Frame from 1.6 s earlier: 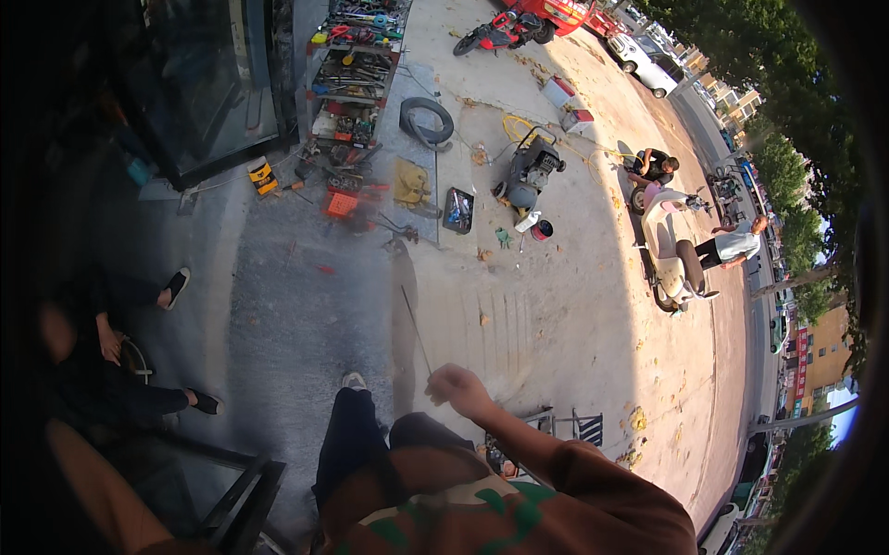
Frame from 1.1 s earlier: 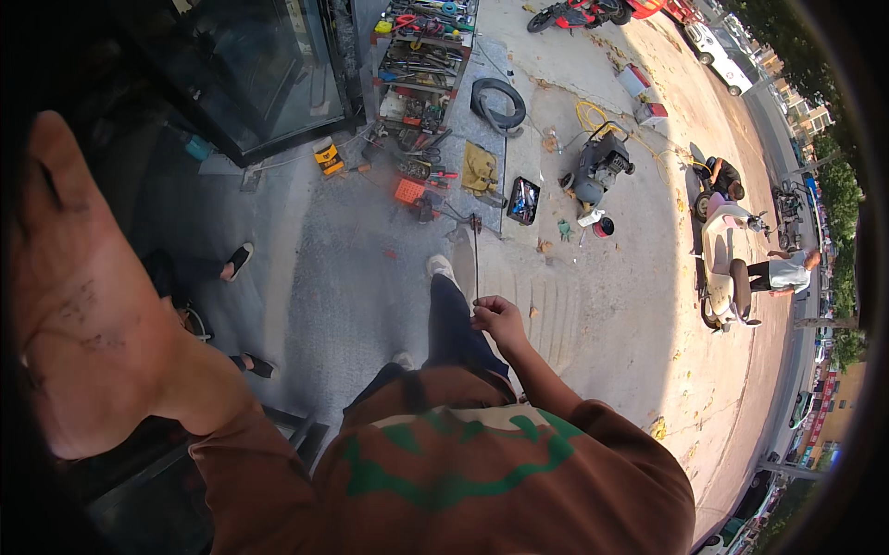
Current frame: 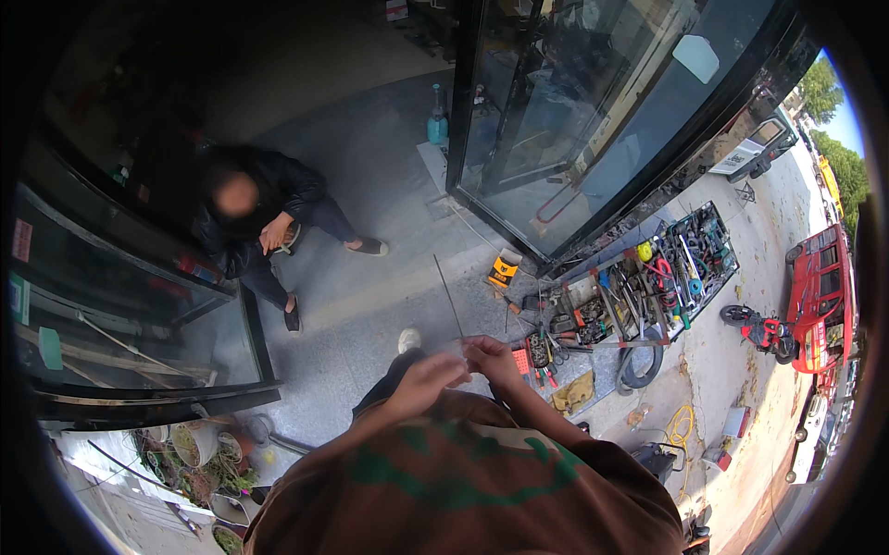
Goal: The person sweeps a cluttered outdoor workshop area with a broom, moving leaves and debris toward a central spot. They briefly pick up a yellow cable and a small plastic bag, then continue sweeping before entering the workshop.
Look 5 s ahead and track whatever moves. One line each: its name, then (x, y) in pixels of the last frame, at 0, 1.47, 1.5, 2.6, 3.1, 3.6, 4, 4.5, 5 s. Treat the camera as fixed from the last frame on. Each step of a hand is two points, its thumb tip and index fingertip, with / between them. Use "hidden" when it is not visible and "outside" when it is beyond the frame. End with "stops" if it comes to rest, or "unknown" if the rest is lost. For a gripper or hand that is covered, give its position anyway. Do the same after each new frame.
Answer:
black cable tie: (449, 297) (373, 29) (375, 27) outside outside outside outside outside outside
left hand: (456, 368)/(463, 368) outside outside outside outside outside outside outside outside
right hand: (468, 345)/(464, 341) (378, 36)/(380, 39) (380, 33)/(381, 37) outside outside outside outside outside outside

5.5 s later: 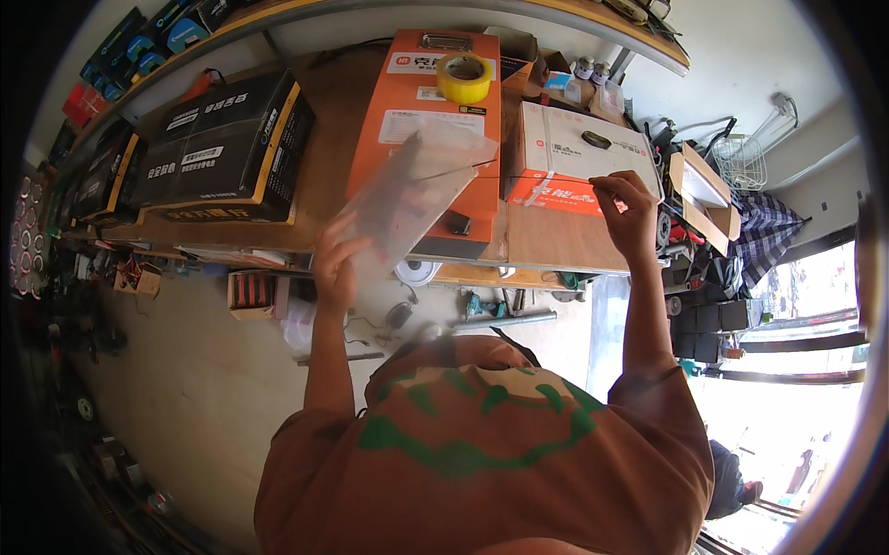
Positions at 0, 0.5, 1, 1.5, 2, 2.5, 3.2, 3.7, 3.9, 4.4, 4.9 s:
black cable tie: (535, 178) (518, 192) (448, 179) (419, 208) (464, 206) (466, 208) (443, 163) (603, 122) (534, 137) (442, 159) (539, 218)
clear plastic bag of cable ties: (414, 194) (440, 203) (451, 201) (436, 183) (424, 198) (430, 210) (461, 228) (458, 233) (456, 236) (438, 229) (450, 239)
left hand: (347, 252)/(366, 243) (386, 276)/(393, 264) (423, 284)/(414, 264) (424, 254)/(413, 226) (384, 208)/(403, 186) (378, 212)/(406, 190) (420, 223)/(446, 216) (410, 225)/(438, 214) (407, 227)/(436, 210) (380, 217)/(417, 197) (401, 230)/(403, 222)
right hand: (602, 189)/(597, 182) (577, 188)/(573, 182) (502, 198)/(504, 193) (486, 220)/(486, 215) (512, 210)/(517, 205) (517, 191)/(522, 187) (522, 207)/(517, 190) (545, 182)/(544, 180) (517, 193)/(520, 184) (508, 201)/(518, 170) (518, 184)/(531, 130)

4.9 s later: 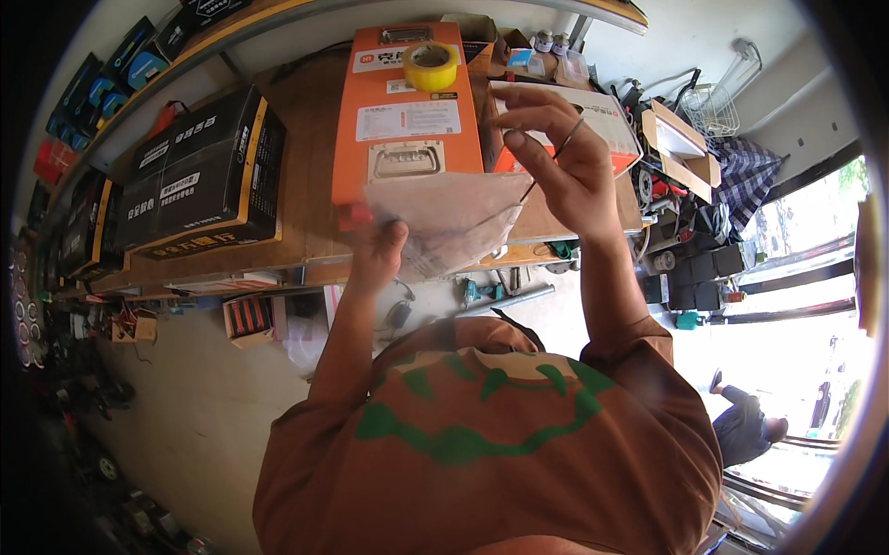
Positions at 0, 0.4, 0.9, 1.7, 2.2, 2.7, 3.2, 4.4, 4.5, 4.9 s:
black cable tie: (535, 182) (521, 176) (505, 169) hidden hidden hidden hidden hidden hidden hidden
clear plastic bag of cable ties: (444, 222) (435, 222) (424, 208) (468, 190) (473, 183) (413, 190) (458, 157) (412, 140) stops
left hand: (394, 222)/(395, 214) (384, 218)/(381, 240) (378, 211)/(388, 214) (409, 211)/(414, 212) (444, 243)/(437, 218) (375, 211)/(384, 217) (426, 246)/(400, 201) (423, 243)/(425, 232) (464, 273)/(469, 264) (518, 371)/(524, 364)
right hand: (509, 152)/(513, 99) (537, 133)/(534, 93) (521, 165)/(513, 128) (550, 133)/(535, 127) (556, 142)/(534, 130) (452, 283)/(434, 254) (441, 282)/(433, 258) (445, 316)/(442, 312) (436, 339)/(435, 333) (463, 373)/(464, 364)

